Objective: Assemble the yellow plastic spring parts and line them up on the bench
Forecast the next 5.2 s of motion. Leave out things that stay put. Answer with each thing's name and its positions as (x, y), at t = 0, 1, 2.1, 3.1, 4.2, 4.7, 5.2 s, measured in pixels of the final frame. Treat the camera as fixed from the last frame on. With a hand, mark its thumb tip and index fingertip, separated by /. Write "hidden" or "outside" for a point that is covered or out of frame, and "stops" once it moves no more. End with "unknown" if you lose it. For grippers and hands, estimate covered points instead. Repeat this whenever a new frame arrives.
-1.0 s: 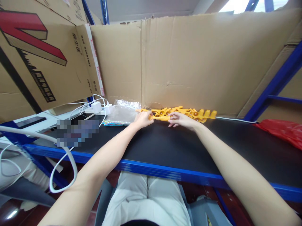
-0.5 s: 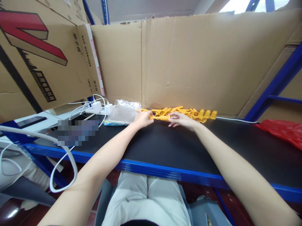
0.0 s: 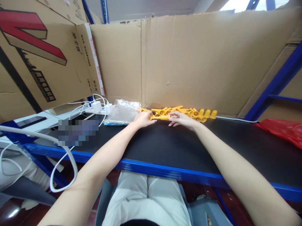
yellow plastic spring part: (162, 117) (161, 117) (165, 101) (170, 108) stops
yellow plastic spring part: hidden hidden (146, 112) (145, 113) (148, 116) (149, 120) (147, 113)
small yellow plastic piece: (207, 114) (207, 114) (207, 114) (207, 114) hidden (208, 112) (197, 114)
left hand: (156, 121)/(152, 116) (153, 121)/(152, 115) (145, 120)/(145, 120) (145, 120)/(149, 119) (149, 110)/(149, 113) (152, 112)/(151, 118) (153, 117)/(153, 116)
right hand: (168, 118)/(167, 115) (169, 118)/(167, 115) (172, 107)/(170, 101) (174, 110)/(172, 107) unknown

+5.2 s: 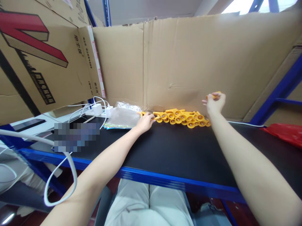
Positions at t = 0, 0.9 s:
small yellow plastic piece: (201, 118) (175, 123)

